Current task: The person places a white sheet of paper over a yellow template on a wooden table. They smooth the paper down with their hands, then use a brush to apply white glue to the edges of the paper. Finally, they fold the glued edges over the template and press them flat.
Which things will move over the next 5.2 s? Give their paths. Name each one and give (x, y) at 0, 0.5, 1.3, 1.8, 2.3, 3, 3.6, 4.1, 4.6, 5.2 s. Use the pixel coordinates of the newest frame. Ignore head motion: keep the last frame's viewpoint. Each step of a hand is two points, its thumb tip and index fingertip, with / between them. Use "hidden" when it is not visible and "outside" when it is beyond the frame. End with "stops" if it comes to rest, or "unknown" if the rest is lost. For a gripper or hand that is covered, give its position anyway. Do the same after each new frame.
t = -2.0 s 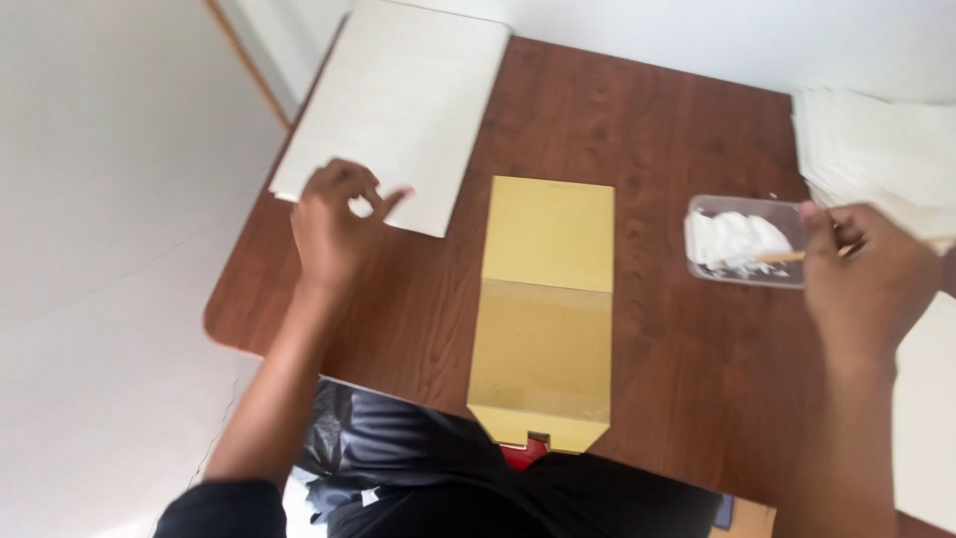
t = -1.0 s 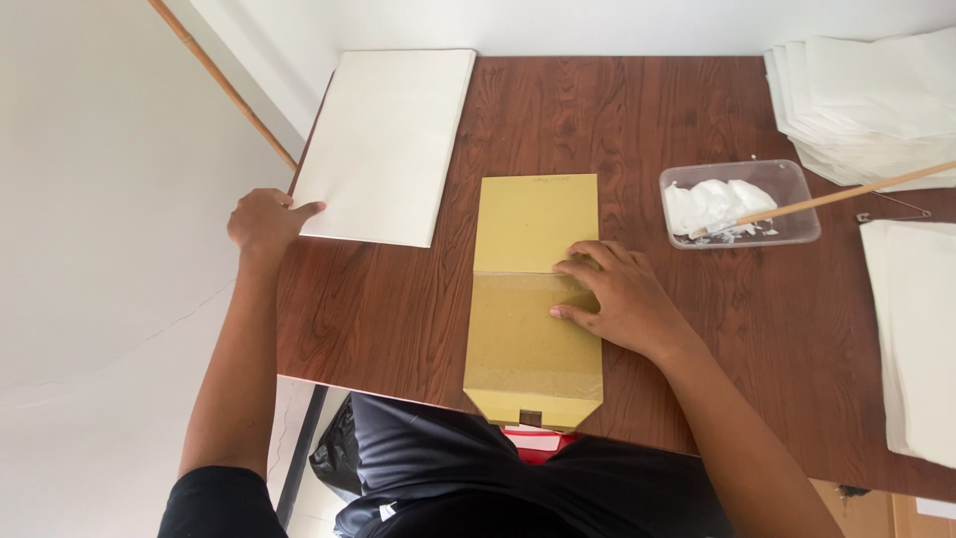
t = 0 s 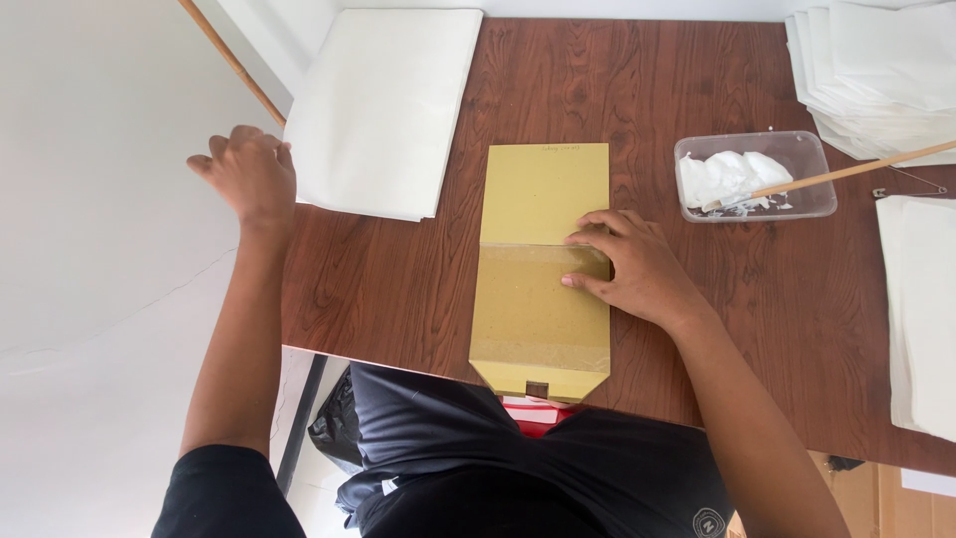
white paper sheet: (381, 112) (359, 104) outside outside (272, 212) (627, 349) (637, 367) (565, 337) (607, 311) (564, 323)
yellow cardboard template: (544, 266) (544, 266) (544, 266) (544, 266) (544, 266) (544, 266) (539, 253) (493, 241) (404, 218) (544, 276)
left hand: (277, 152)/(275, 148) (267, 17)/(263, 66) outside unknown
right hand: (568, 281)/(570, 247) (572, 270)/(573, 240) (342, 146)/outside outside (601, 224)/(614, 220) (770, 397)/(768, 431) (775, 390)/(779, 412) (689, 337)/(691, 346) (647, 301)/(656, 302) (741, 330)/(764, 321)

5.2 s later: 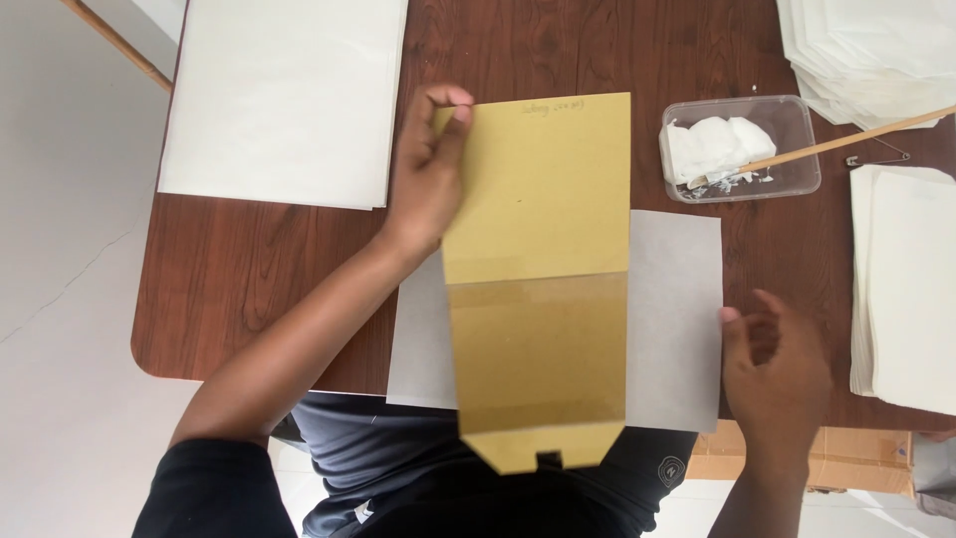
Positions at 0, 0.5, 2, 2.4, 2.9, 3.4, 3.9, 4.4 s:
white paper sheet: (553, 317) (553, 317) (545, 299) (544, 301) (541, 308) (526, 306) stops
yellow cardboard template: (538, 273) (561, 279) (540, 268) (541, 261) (535, 254) (525, 229) (541, 230) (541, 230)
left hand: (460, 107)/(468, 104) (507, 165)/(496, 118) (460, 245)/(461, 195) (455, 249)/(455, 199) (451, 254)/(452, 205) (435, 259)/(431, 205) (434, 263)/(424, 206) (433, 263)/(422, 206)
right hand: (735, 311)/(754, 296) (801, 243)/(810, 230) (542, 345)/(543, 299) (563, 341)/(576, 281) (563, 321)/(565, 267) (571, 297)/(565, 232) (580, 299)/(580, 238) (581, 298)/(578, 237)

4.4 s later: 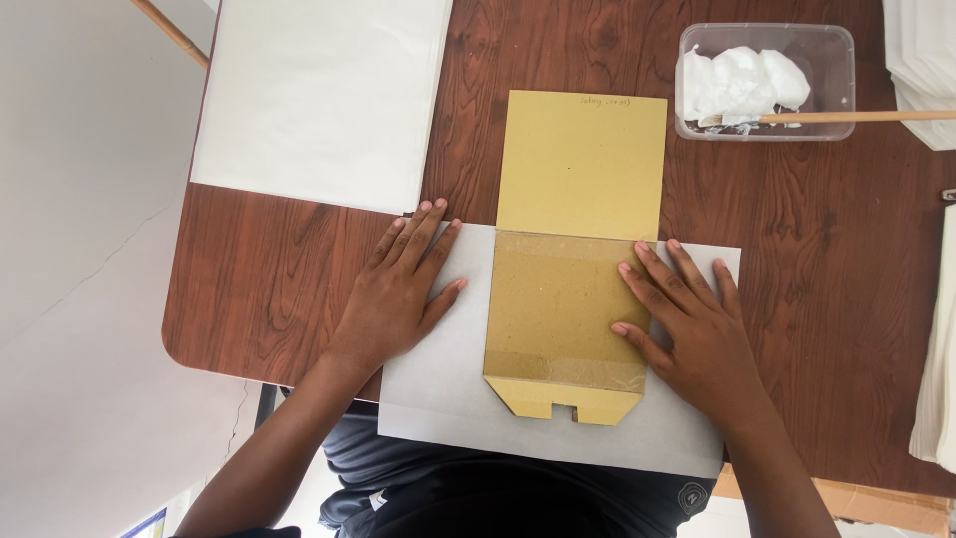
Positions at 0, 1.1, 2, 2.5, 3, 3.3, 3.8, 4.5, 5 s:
white paper sheet: (559, 342) (559, 342) (583, 349) (601, 352) (609, 349) stops
left hand: (464, 281)/(457, 221) (354, 405)/(366, 439) (566, 466)/(545, 469) (597, 483)/(566, 448) (554, 405)/(581, 402) (522, 315)/(522, 265) (527, 320)/(525, 262) (534, 330)/(535, 264) (540, 383)/(537, 261)
right hand: (619, 330)/(623, 264) (624, 330)/(625, 263) (626, 325)/(630, 261) (631, 321)/(633, 268) (594, 341)/(587, 309) (598, 335)/(592, 310) (596, 330)/(596, 307) (578, 354)/(580, 301) (581, 353)/(583, 297)

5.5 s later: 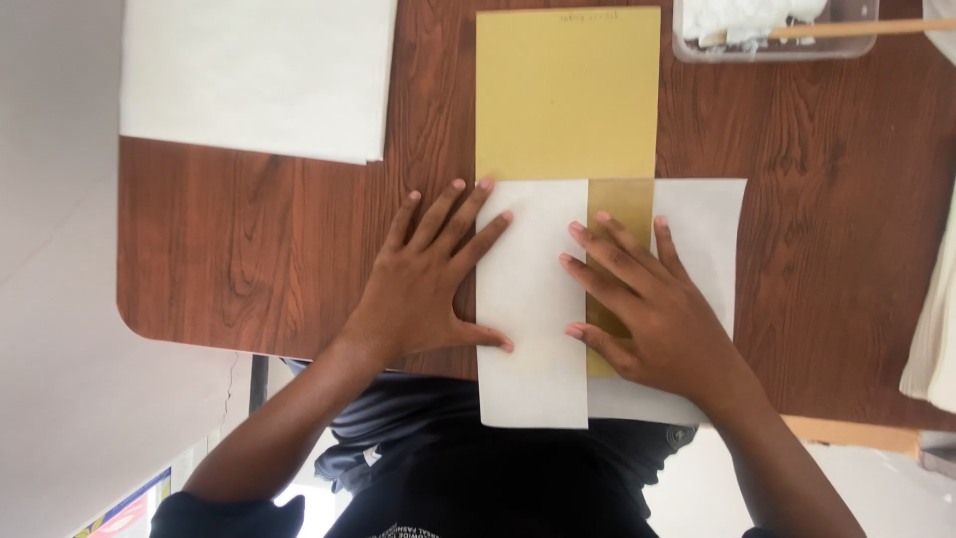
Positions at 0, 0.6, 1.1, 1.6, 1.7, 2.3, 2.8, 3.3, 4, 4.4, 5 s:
white paper sheet: (592, 299) (586, 305) (587, 310) (591, 307) (590, 309) (592, 303) (595, 304) (591, 297) (599, 307) (586, 282) (571, 220)
yellow cardboard template: (565, 194) (565, 194) (565, 194) (565, 194) (565, 194) (565, 194) (565, 194) (565, 194) (571, 198) (551, 167) (545, 109)
left hand: (517, 351)/(511, 212) (516, 356)/(508, 212) (516, 356)/(508, 214) (518, 361)/(514, 215) (517, 361)/(514, 214) (519, 358)/(516, 214) (519, 360)/(511, 213) (501, 433)/(536, 353) (467, 317)/(495, 300) (509, 219)/(520, 133) (457, 416)/(479, 268)
right hand: (565, 336)/(559, 262) (503, 462)/(527, 352) (526, 451)/(538, 355) (499, 298)/(541, 216) (502, 295)/(541, 216) (515, 278)/(544, 212) (519, 281)/(545, 209) (545, 268)/(546, 212) (540, 275)/(544, 212) (522, 249)/(525, 185) (517, 186)/(521, 120)

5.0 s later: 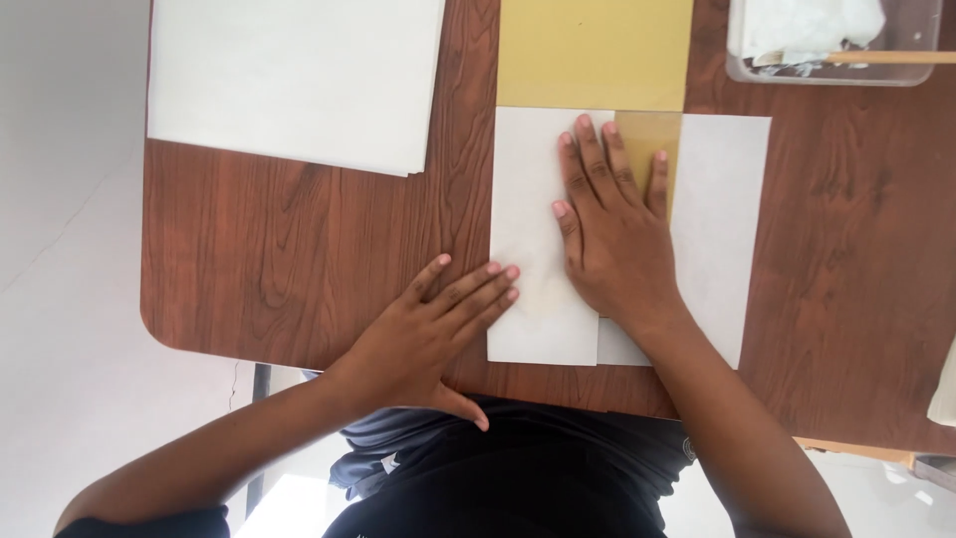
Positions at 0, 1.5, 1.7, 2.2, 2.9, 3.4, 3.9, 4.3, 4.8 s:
left hand: (490, 432)/(518, 285) (481, 482)/(508, 365) (542, 397)/(564, 292) (530, 508)/(598, 371) (522, 172)/(527, 121) (543, 206)/(533, 121) (554, 210)/(577, 131) (555, 210)/(572, 134) (554, 212)/(569, 136)
right hand: (560, 202)/(566, 134) (572, 197)/(570, 137) (578, 194)/(571, 140) (572, 191)/(568, 139) (550, 191)/(558, 138) (567, 188)/(579, 141) (658, 181)/(665, 145) (731, 326)/(751, 333) (697, 308)/(752, 288)

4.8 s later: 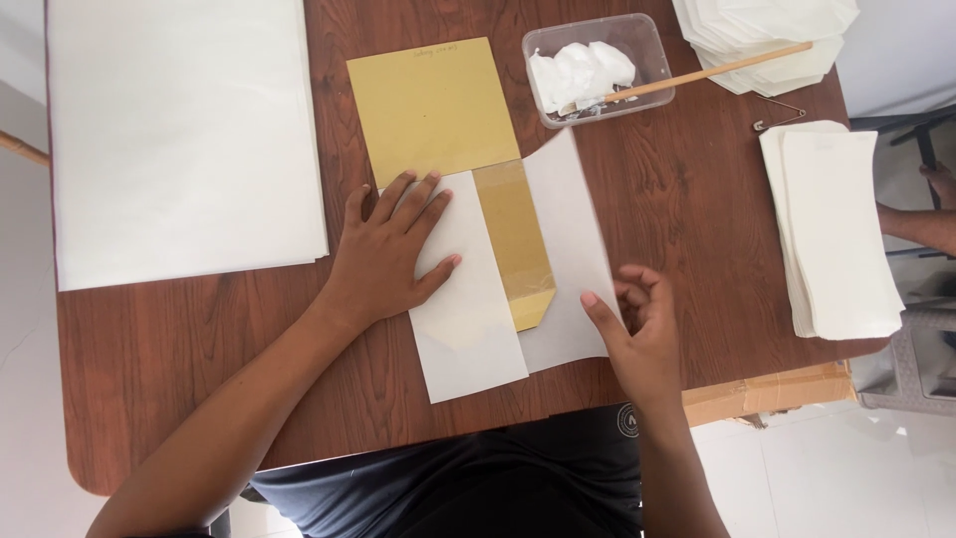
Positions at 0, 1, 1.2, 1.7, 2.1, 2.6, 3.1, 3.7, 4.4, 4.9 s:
white paper sheet: (500, 269) (472, 277) (473, 277) (476, 276) (479, 276) (479, 267) (476, 263) (476, 263) (478, 275) (477, 276)
left hand: (454, 259)/(448, 198) (455, 256)/(457, 192) (455, 257)/(458, 200) (454, 258)/(457, 205) (469, 264)/(464, 202) (476, 261)/(463, 193) (476, 262)/(474, 188) (474, 261)/(473, 191) (503, 260)/(479, 187) (501, 261)/(476, 189)
right hand: (584, 299)/(622, 273) (502, 326)/(498, 316) (496, 341)/(496, 321) (553, 305)/(533, 283) (507, 274)/(488, 214) (503, 274)/(486, 215) (498, 274)/(483, 207) (494, 270)/(486, 182) (504, 319)/(498, 208) (527, 489)/(527, 344)

